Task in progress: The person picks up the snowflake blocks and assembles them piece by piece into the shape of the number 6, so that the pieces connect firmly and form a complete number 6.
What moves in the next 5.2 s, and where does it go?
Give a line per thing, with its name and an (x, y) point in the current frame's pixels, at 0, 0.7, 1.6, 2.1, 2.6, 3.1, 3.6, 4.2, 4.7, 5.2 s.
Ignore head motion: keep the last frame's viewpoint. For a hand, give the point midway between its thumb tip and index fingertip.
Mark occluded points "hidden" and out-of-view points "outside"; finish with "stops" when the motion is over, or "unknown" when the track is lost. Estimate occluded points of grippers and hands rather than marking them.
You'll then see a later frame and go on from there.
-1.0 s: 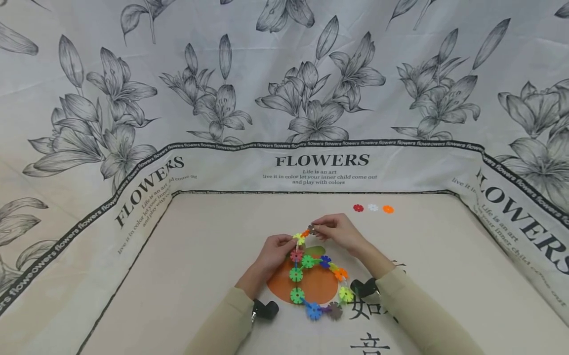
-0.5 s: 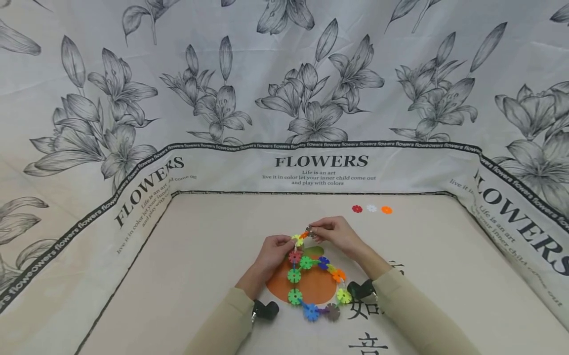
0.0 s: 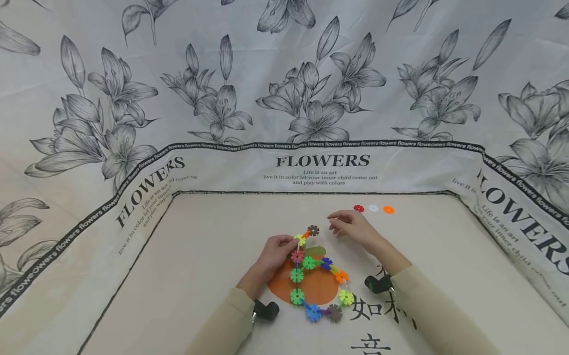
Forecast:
red snowflake block: (358, 208) (359, 208) (353, 213) (329, 227) (321, 230) stops
left hand: (307, 241) (306, 240) (307, 239) (306, 239) (307, 239) (314, 232) stops
right hand: (338, 220) (368, 209) (362, 215) (342, 230) (334, 233) (330, 234) (329, 236) (341, 225) (383, 207) (381, 214)

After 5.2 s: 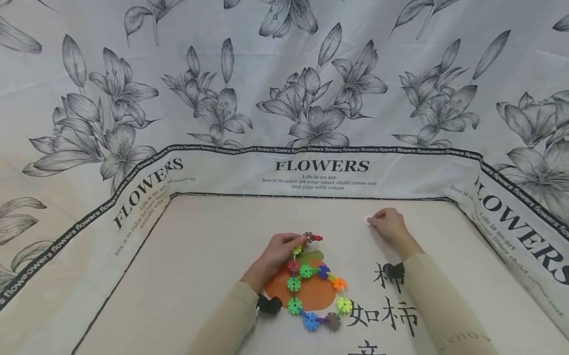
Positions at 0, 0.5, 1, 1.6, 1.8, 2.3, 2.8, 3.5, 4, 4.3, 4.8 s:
white snowflake block: (369, 221) (347, 230) (328, 236) (324, 235) stops
orange snowflake block: (387, 215) (387, 215) (387, 215) (387, 215) (387, 215) (387, 215) (387, 215) (386, 214) (386, 213) (387, 215) (361, 223)
right hand: (379, 220) (357, 229) (338, 237) (335, 235) (335, 236) (335, 235) (332, 235) (372, 216) (397, 214) (397, 217) (370, 226)

